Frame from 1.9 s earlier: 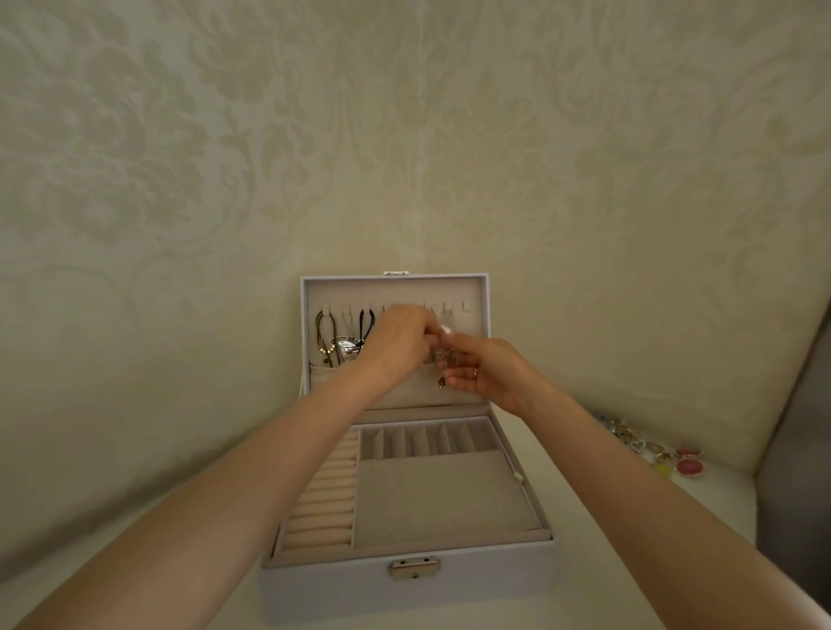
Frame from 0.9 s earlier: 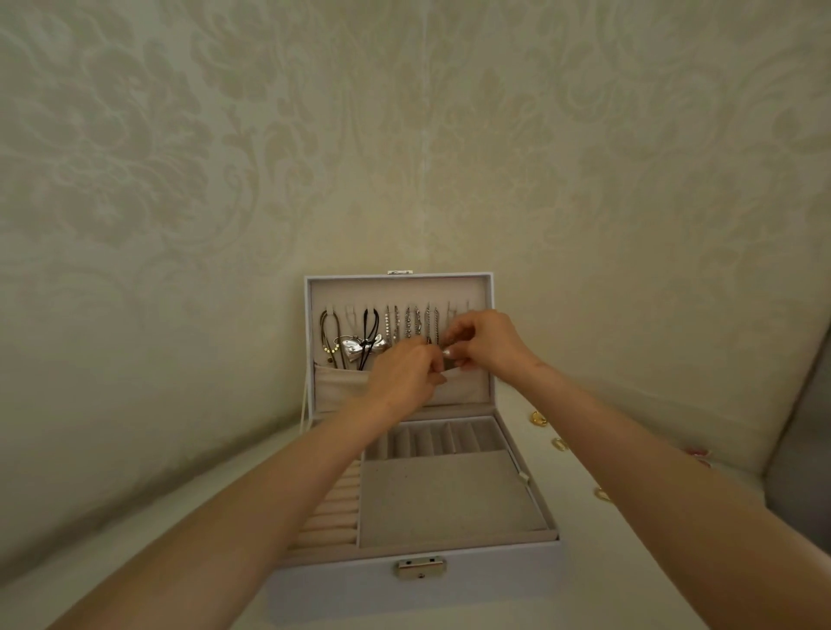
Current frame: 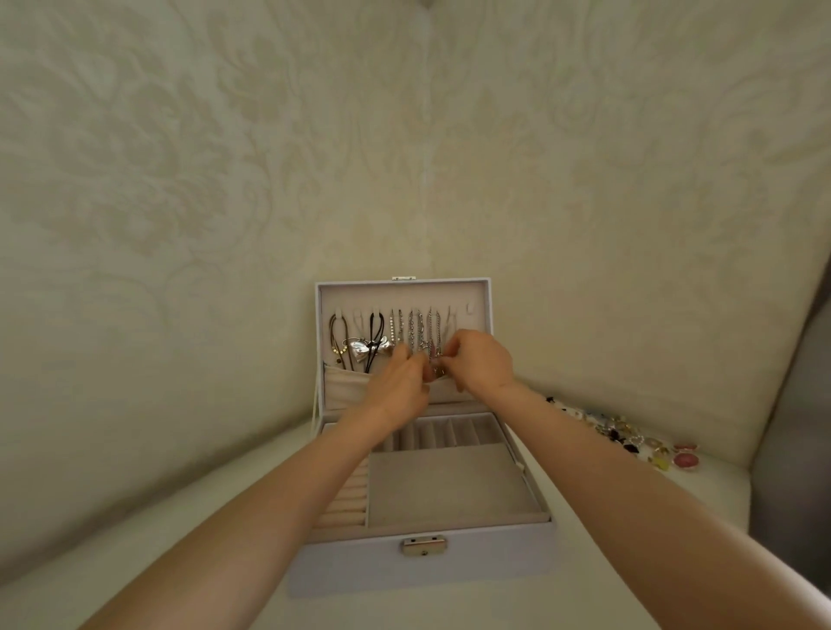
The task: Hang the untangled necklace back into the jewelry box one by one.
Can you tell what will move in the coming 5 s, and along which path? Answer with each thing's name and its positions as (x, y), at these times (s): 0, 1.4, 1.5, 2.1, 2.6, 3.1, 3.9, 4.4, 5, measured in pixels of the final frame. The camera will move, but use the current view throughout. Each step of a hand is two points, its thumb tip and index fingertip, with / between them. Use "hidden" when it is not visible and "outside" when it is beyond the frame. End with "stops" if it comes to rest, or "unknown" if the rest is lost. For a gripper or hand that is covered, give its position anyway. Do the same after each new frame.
gold and pearl necklace: hidden outside outside (455, 546) (454, 447) (437, 418) (458, 405) (456, 388) (476, 358)
left hand: (423, 382)/(428, 369) (447, 616)/(438, 578) (446, 610)/(440, 583) (450, 484)/(448, 480) (441, 410)/(439, 435) (442, 354)/(451, 360) (454, 357)/(452, 361) (460, 348)/(458, 350) (457, 296)/(462, 318)
right hand: (437, 359)/(442, 360) outside outside (453, 461)/(457, 467) (476, 377)/(495, 386) (448, 366)/(448, 374) (456, 329)/(447, 336) (459, 307)/(450, 318) (472, 296)/(484, 296)

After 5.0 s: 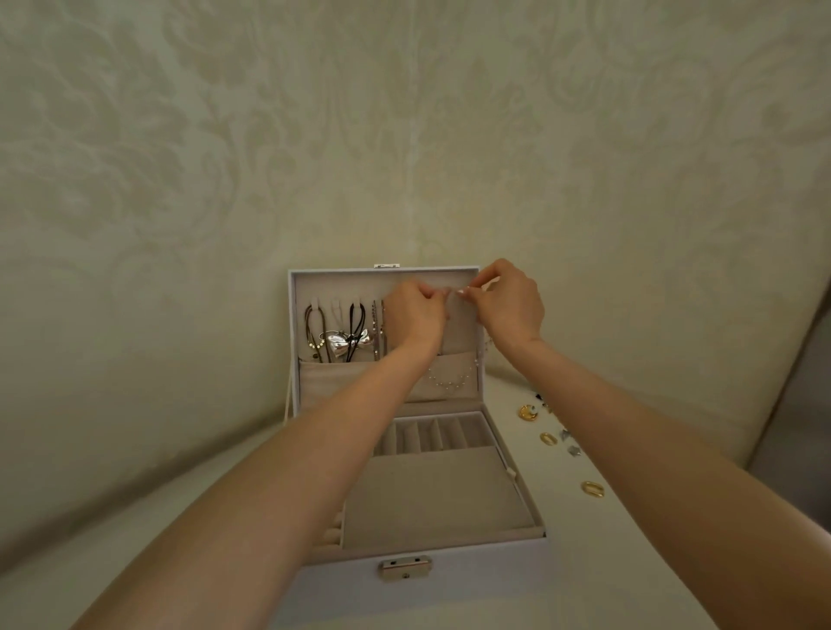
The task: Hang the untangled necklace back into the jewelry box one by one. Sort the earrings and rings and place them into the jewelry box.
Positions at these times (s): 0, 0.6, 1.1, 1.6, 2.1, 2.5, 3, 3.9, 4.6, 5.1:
gold and pearl necklace: (465, 353) (466, 361) (460, 349) (455, 349) (447, 353) (451, 347) (459, 338) (485, 332) stops
pile of earrings and rings: (558, 435) (558, 435) (558, 435) (558, 435) (558, 435) (558, 435) (558, 435) (558, 435) (558, 435) (607, 433)
left hand: (445, 286)/(450, 310) (447, 291)/(438, 296) (459, 348)/(449, 349) (459, 368)/(470, 380) (439, 402)/(425, 386) (449, 313)/(444, 306) (430, 352)/(444, 352) (440, 395)/(444, 384) (560, 417)/(552, 388) (575, 415)/(546, 386)
right hand: (461, 286)/(474, 286) (475, 294)/(475, 293) (463, 341)/(469, 333) (462, 384)/(444, 367) (473, 374)/(451, 348) (476, 374)/(456, 374) (464, 372)/(459, 373) (478, 368)/(469, 352) (605, 435)/(597, 422) (633, 431)/(645, 418)

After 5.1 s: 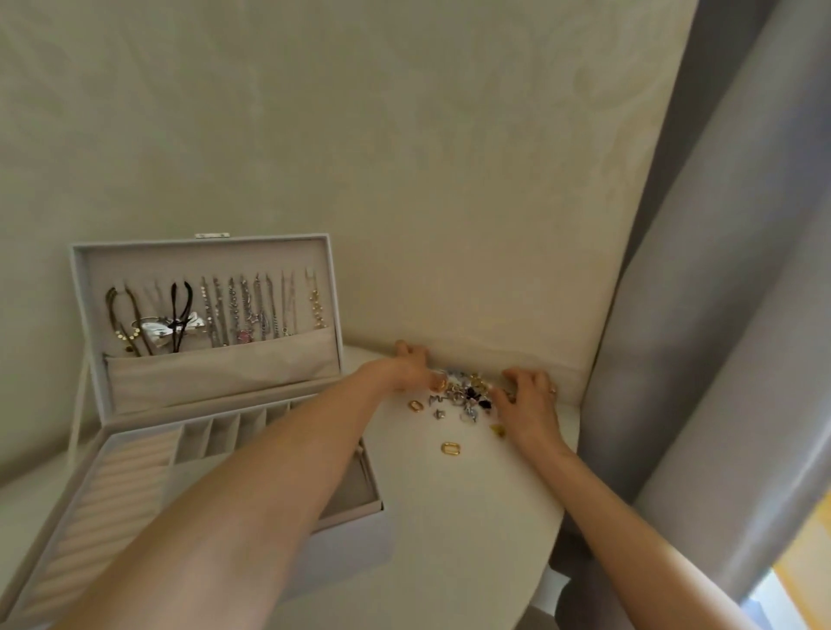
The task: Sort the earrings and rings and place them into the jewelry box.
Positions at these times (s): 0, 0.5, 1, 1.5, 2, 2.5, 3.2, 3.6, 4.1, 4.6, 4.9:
white jewelry box: (223, 426) (223, 426) (223, 426) (223, 426) (223, 426) (216, 431) (253, 377) (269, 358) (264, 357) stops
pile of earrings and rings: (464, 394) (461, 407) (455, 439) (452, 445) (458, 464) (450, 477) (459, 465) (452, 474) (408, 506) (413, 506) (416, 495)
left hand: (444, 379)/(420, 355) (469, 421)/(469, 404) (440, 424)/(452, 425) (415, 376)/(420, 377) (389, 468)/(364, 429) (353, 560)/(316, 518) (352, 487)/(348, 450) (354, 451)/(354, 414) (346, 426)/(348, 408) (437, 572)/(412, 436) (438, 536)/(420, 442)
right hand: (492, 388)/(505, 374) (471, 391)/(458, 387) (447, 371)/(437, 371) (447, 398)/(427, 411) (432, 413)/(412, 408) (411, 452)/(394, 452) (481, 383)/(455, 400) (439, 428)/(423, 438) (397, 440)/(380, 461) (472, 523)/(441, 438) (450, 525)/(421, 459)

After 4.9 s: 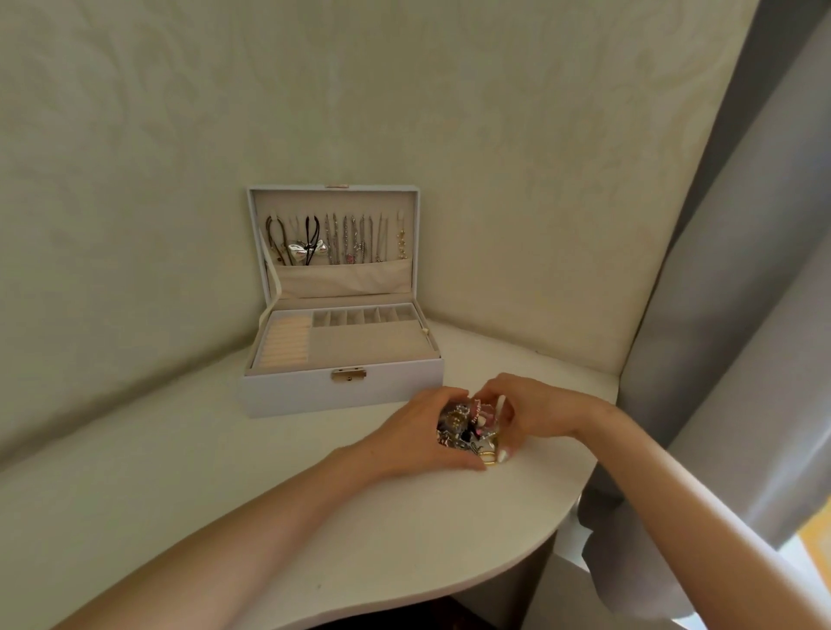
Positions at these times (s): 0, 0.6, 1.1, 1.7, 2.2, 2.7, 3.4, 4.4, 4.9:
white jewelry box: (341, 305) (341, 305) (341, 305) (341, 305) (341, 304) (347, 320) (352, 336) stops
pile of earrings and rings: (467, 430) (359, 473) (318, 506) stops
pink oval earring: hidden hidden (392, 458) (392, 458) (392, 458) (392, 458) (392, 458) (416, 448) (417, 335)
pink oval earring: hidden hidden (372, 458) (372, 458) (372, 458) (372, 458) (372, 458) (378, 368) (381, 330)
left hand: (486, 463)/(471, 390) (389, 467)/(390, 419) (343, 430)/(351, 426) (286, 382)/(294, 359) (286, 378)/(268, 367) (291, 404)/(267, 401) (307, 433)/(299, 416) (379, 475)/(381, 464) (385, 334)/(393, 326)
right hand: (495, 458)/(470, 405) (397, 492)/(379, 443) (484, 405)/(471, 397) (379, 441)/(366, 426) (418, 362)/(430, 354) (433, 389)/(453, 379) (429, 431)/(417, 423) (408, 454)/(433, 462) (416, 342)/(418, 335)

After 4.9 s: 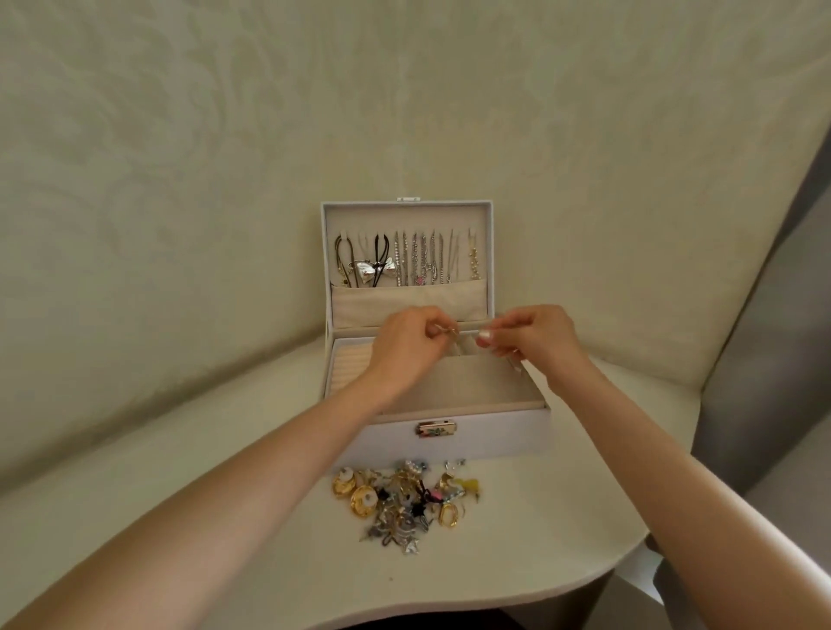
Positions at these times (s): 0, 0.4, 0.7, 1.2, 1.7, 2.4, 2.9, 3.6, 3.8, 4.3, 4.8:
pile of earrings and rings: (404, 503) (404, 503) (404, 503) (404, 503) (404, 503) (404, 503) (404, 503) (416, 516) (399, 514) stops
pink oval earring: (486, 336) (471, 346) (464, 345) stops
pink oval earring: (445, 330) (453, 320) (465, 310) (480, 334) (478, 348) stops
small sparkly gold earring: hidden hidden hidden hidden hidden hidden (424, 471) (491, 454) (490, 462) (487, 411) (446, 331)
left hand: (451, 334)/(459, 327) (452, 322)/(450, 324) (458, 320)/(456, 317) (444, 338)/(467, 341) (446, 345)/(473, 346) (402, 484)/(404, 462) (384, 521)/(394, 469) (448, 544)/(446, 517) (446, 483)/(448, 473) (431, 397)/(453, 402) (443, 332)/(438, 323)
right hand: (481, 343)/(484, 337) (465, 347)/(475, 334) (465, 309)/(468, 319) (495, 336)/(480, 328) (491, 344)/(472, 345) (416, 473)/(391, 455) (426, 458)/(411, 452) (492, 457)/(498, 464) (494, 468)/(502, 473) (489, 428)/(501, 421) (444, 337)/(443, 328)

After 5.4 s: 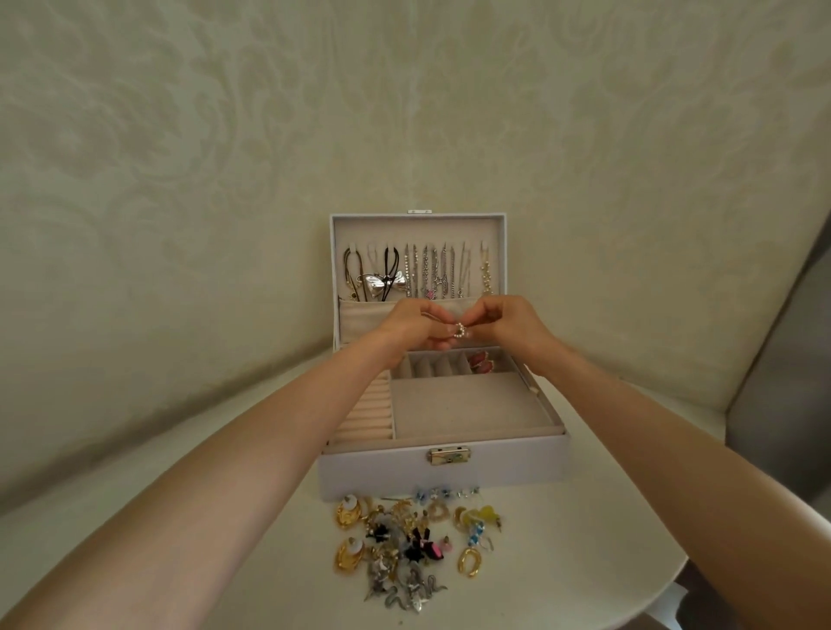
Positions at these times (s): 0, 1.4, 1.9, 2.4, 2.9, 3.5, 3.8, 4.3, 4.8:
small sparkly gold earring: (460, 331) (456, 368) stops
small sparkly gold earring: (438, 510) (438, 510) (439, 506) (443, 524) (443, 518) (468, 349) (467, 366) (465, 369) (463, 372)
left hand: (452, 337)/(452, 326) (446, 449)/(445, 444) (448, 430)/(454, 428) (448, 421)/(453, 421) (445, 406)/(452, 407) (459, 350)/(456, 344) (461, 361)/(463, 359) (445, 362)/(444, 355) (424, 504)/(406, 497)
right hand: (465, 343)/(464, 329) (433, 508)/(414, 492) (451, 511)/(452, 519) (441, 514)/(426, 498) (435, 515)/(431, 509) (476, 346)/(475, 342) (471, 359)/(473, 354) (453, 379)/(450, 377) (417, 524)/(414, 522)

